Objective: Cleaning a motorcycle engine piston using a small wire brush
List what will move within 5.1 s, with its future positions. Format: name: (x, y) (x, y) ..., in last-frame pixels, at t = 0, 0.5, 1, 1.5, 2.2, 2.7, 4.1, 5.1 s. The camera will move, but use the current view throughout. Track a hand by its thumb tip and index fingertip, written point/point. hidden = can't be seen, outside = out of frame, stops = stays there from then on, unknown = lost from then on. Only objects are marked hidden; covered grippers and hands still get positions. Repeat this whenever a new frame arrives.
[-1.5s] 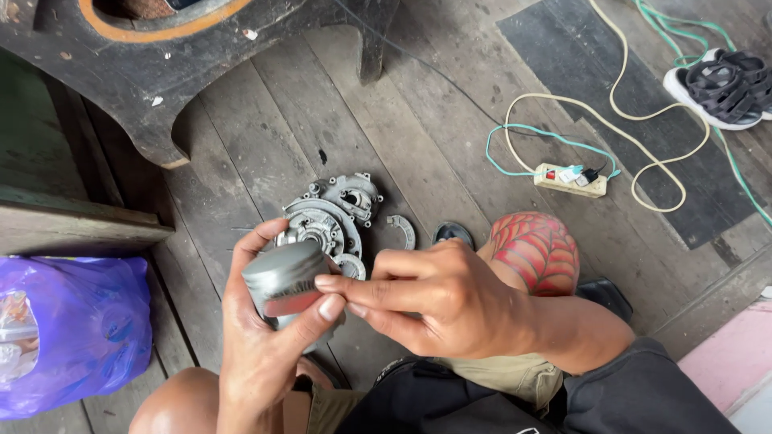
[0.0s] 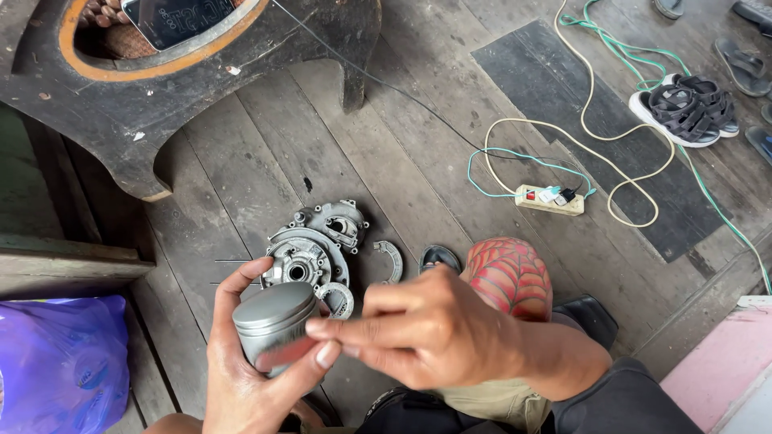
silver engine piston: (281, 333) (265, 331) (254, 339) (273, 335) (290, 319) (297, 297) (294, 319) (295, 323)
small red wire brush: (320, 340) (306, 333) (306, 333) (326, 319) (350, 307) (357, 288) (370, 299) (348, 348)
left hand: (332, 350)/(266, 264) (318, 347)/(246, 263) (315, 354)/(232, 265) (335, 346)/(243, 272) (328, 333)/(228, 265) (327, 318)/(251, 265) (334, 329)/(287, 273) (244, 326)/(311, 289)
right hand: (354, 341)/(313, 331) (338, 338)/(306, 320) (335, 341)/(302, 323) (360, 321)/(322, 304) (368, 314)/(340, 304) (371, 298)/(346, 282) (377, 310)/(356, 291) (364, 353)/(339, 344)

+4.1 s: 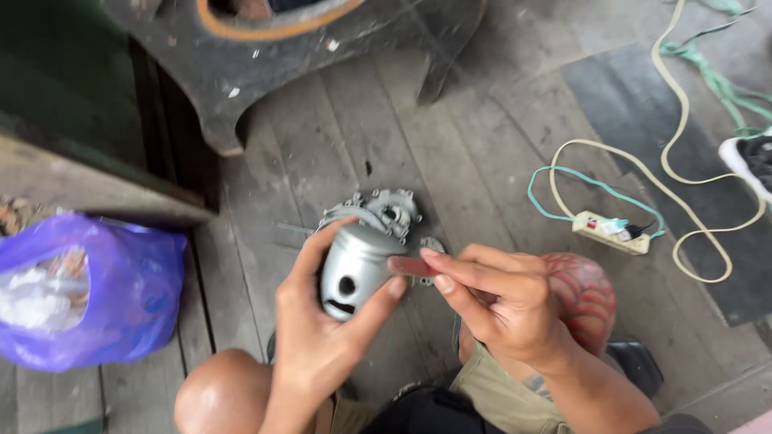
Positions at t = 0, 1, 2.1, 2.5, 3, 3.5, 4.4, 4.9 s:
silver engine piston: (359, 272) (354, 278) (357, 275) (354, 272) (356, 279) (358, 285) (380, 260) (405, 276)
small red wire brush: (437, 269) (410, 311) (429, 268) (419, 289) (420, 290) (435, 263) (433, 267) (440, 259)
left hand: (397, 291)/(359, 226) (308, 270)/(372, 248) (329, 280)/(361, 217) (325, 276)/(355, 223) (328, 286)/(360, 227) (332, 288)/(361, 227) (390, 284)/(337, 220) (408, 301)/(386, 227)
right hand: (441, 281)/(424, 258) (423, 320)/(405, 305) (434, 278)/(426, 258) (429, 301)/(414, 280) (425, 305)/(410, 280) (437, 276)/(423, 253) (437, 273)/(424, 257) (445, 269)/(434, 243)

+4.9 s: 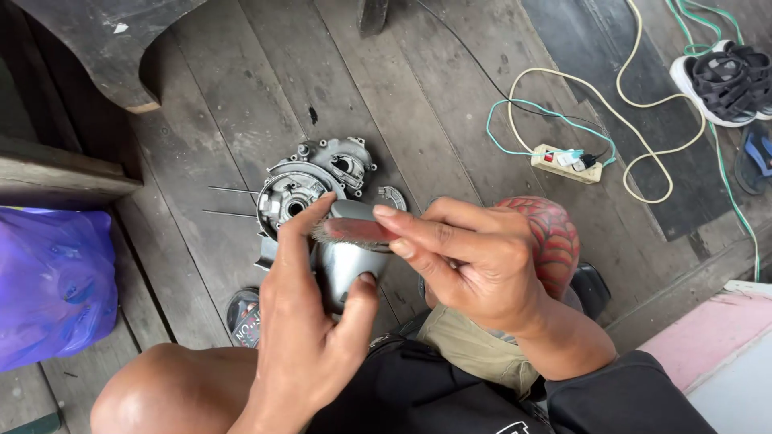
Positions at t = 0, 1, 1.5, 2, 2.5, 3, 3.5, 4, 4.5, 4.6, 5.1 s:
silver engine piston: (355, 256) (293, 273) (266, 265) (278, 271) (231, 274) (245, 290) (240, 278) (285, 254) (262, 258) (271, 262) (236, 260)
small red wire brush: (390, 233) (373, 249) (336, 300) (351, 248) (301, 322) (320, 267) (323, 266) (338, 247) (314, 263) (329, 238) (303, 259)
left hand: (360, 282)/(327, 202) (251, 280)/(306, 212) (222, 282)/(279, 217) (235, 268)/(305, 214) (204, 290)/(248, 197) (227, 299)/(268, 206) (227, 331)/(212, 208) (314, 274)/(228, 204) (244, 270)/(243, 187) (247, 288)/(249, 191) (217, 290)/(222, 186)
right hand: (397, 242)/(381, 216) (385, 261)/(373, 232) (363, 295)/(345, 279) (370, 263)/(356, 235) (334, 321)/(311, 315) (335, 304)/(330, 249) (346, 276)/(326, 253) (350, 262)/(334, 235) (336, 275)/(317, 249) (346, 251)/(333, 221) (327, 274)/(319, 247)

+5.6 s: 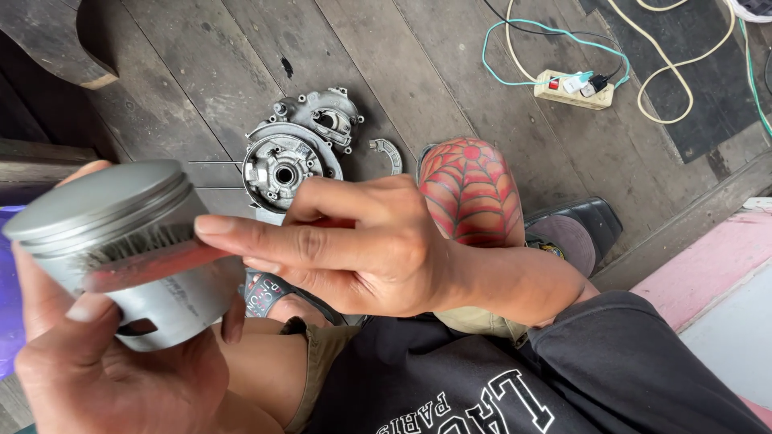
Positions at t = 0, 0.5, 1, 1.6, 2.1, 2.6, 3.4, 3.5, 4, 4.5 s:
silver engine piston: (124, 254) (19, 306) (27, 308) (25, 310) (16, 308) (14, 312) (18, 307) (17, 308) (37, 310) (181, 328)
small red wire brush: (211, 248) (416, 275) (470, 228) (460, 229) (445, 233) (443, 239) (437, 248) (440, 250) (354, 308) (277, 281)
left hand: (101, 299)/(90, 172) outside/(5, 245) outside/(8, 229) outside/(2, 247) outside outside/(1, 245) outside/(18, 244) outside/(8, 236) outside (168, 380)/(144, 264)
right hand: (251, 277)/(221, 233) (396, 254)/(403, 245) (456, 228)/(458, 185) (447, 231)/(449, 196) (436, 236)/(434, 190) (438, 239)/(432, 202) (439, 240)/(425, 210) (442, 244)/(428, 213) (344, 342)/(331, 276) (295, 291)/(281, 272)

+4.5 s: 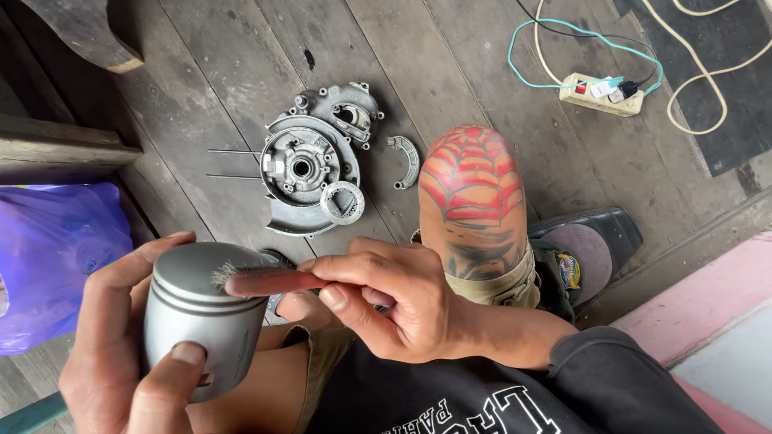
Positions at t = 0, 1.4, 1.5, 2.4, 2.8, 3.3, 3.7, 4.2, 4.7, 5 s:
silver engine piston: (207, 318) (213, 305) (216, 307) (219, 288) (206, 291) (207, 286) (248, 281) (186, 304) (198, 290) (195, 288)
small red wire brush: (308, 280) (298, 324) (327, 285) (324, 286) (320, 293) (308, 315) (357, 280) (476, 260) (506, 247) (510, 245)
left hand: (193, 370)/(175, 250) (203, 359)/(175, 240) (210, 358)/(176, 239) (208, 330)/(176, 216) (195, 330)/(156, 215) (196, 332)/(162, 212) (233, 313)/(213, 205) (178, 346)/(179, 206) (182, 335)/(173, 201) (184, 333)/(171, 200)
right hand: (324, 290)/(312, 271) (325, 322)/(316, 306) (343, 289)/(340, 270) (342, 296)/(341, 283) (339, 304)/(342, 295) (328, 326)/(326, 314) (366, 293)/(357, 277) (481, 273)/(479, 253) (514, 257)/(514, 247) (522, 257)/(521, 242)

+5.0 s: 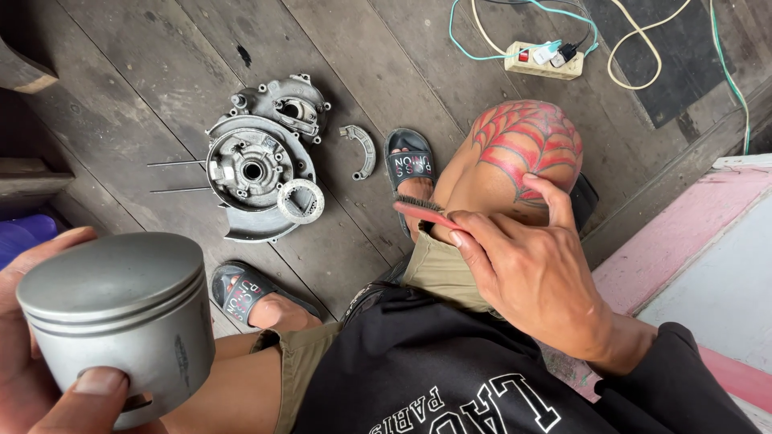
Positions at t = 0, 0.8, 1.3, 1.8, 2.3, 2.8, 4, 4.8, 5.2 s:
silver engine piston: (118, 328) (187, 288) (205, 280) (218, 283) (189, 290) (184, 270) (221, 247) (203, 259) (196, 250)
small red wire brush: (449, 222) (380, 259) (309, 247) (324, 231) (277, 213) (292, 246) (266, 225) (273, 230) (268, 272)
left hand: (111, 379)/(71, 238) (186, 323)/(136, 217) (197, 312)/(161, 226) (202, 315)/(189, 213) (104, 312)/(196, 207) (128, 299)/(175, 196) (210, 273)/(187, 195) (171, 295)/(166, 193) (153, 277)/(166, 199)
right hand: (461, 233)/(459, 217) (392, 272)/(379, 261) (313, 259)/(316, 255) (327, 243)/(321, 239) (300, 225)/(335, 238) (291, 257)/(287, 267) (260, 237)/(283, 244) (278, 241)/(325, 255) (266, 281)/(312, 286)

